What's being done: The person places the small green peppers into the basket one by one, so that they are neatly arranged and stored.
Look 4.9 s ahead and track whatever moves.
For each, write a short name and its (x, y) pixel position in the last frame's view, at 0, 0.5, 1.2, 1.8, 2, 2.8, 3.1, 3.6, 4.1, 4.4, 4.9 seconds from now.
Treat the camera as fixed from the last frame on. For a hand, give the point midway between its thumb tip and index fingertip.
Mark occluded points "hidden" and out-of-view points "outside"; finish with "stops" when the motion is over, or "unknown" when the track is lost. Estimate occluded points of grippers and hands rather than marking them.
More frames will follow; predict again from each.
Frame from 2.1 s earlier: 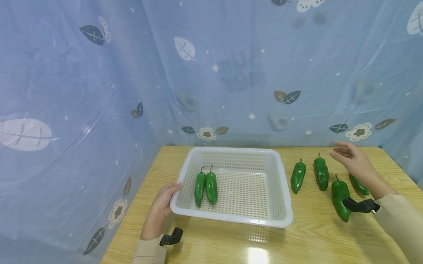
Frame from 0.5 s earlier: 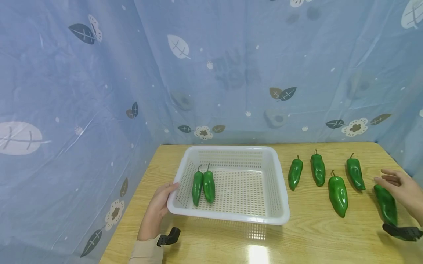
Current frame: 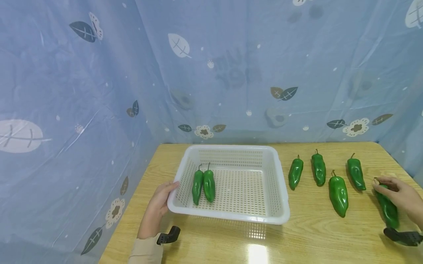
green pepper: (388, 205) (384, 205) (383, 205) (382, 206) (382, 206) (374, 195) (365, 190) (351, 183) (342, 178) (335, 175) (318, 170)
right hand: (383, 181) (382, 185) (381, 185) (381, 186) (381, 186) (372, 176) (361, 169) (346, 163) (336, 159) (329, 156) (312, 150)

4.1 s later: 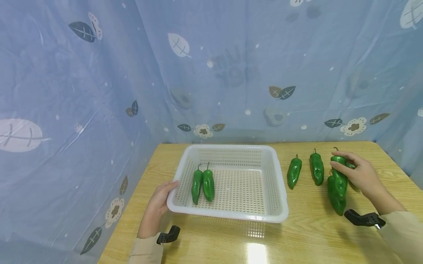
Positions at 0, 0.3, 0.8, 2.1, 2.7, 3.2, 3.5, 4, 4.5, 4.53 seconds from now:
green pepper: (339, 176) (332, 174) (315, 169) (273, 159) (253, 162) (239, 167) (233, 168) (227, 172) (223, 179) (223, 179)
right hand: (334, 158) (327, 155) (310, 149) (266, 142) (246, 147) (230, 152) (225, 153) (219, 158) (215, 166) (215, 167)

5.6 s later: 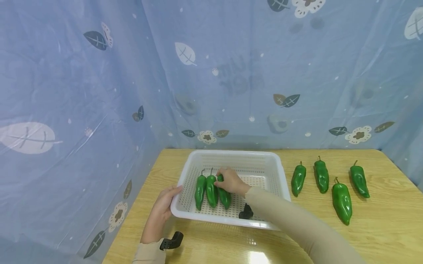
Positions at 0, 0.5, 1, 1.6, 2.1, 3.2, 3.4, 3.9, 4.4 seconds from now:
right hand: (216, 181) (215, 181) (215, 181) (218, 176) (228, 160) (275, 140) (289, 140) (320, 142) (348, 151)

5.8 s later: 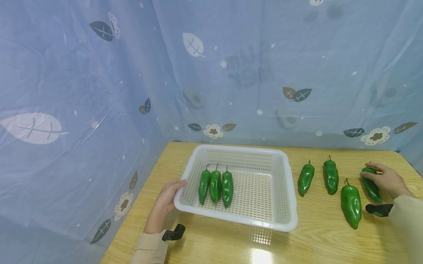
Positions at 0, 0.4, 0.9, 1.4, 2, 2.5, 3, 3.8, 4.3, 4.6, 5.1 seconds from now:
green pepper: (370, 184) (369, 184) (372, 184) (369, 180) (353, 171) (338, 167) (324, 165) (303, 162) (292, 161) (284, 160) (273, 162)
right hand: (369, 168) (367, 168) (371, 169) (369, 164) (350, 155) (333, 150) (318, 148) (297, 146) (285, 144) (277, 144) (265, 147)

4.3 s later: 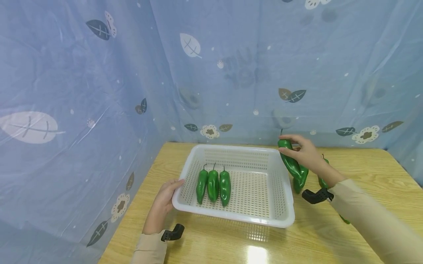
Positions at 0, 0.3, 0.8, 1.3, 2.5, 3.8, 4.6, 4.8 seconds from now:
green pepper: (289, 159) (282, 159) (270, 161) (260, 165) (238, 181) (235, 188) stops
right hand: (281, 143) (274, 144) (262, 146) (251, 152) (230, 170) (228, 176) (232, 165) (232, 159)

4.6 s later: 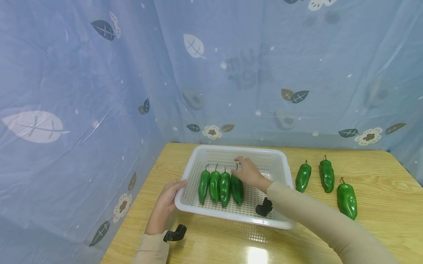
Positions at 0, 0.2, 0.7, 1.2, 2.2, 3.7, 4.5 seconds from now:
right hand: (234, 165) (235, 160) (247, 147) (265, 142) (313, 148) (349, 183) (344, 186)

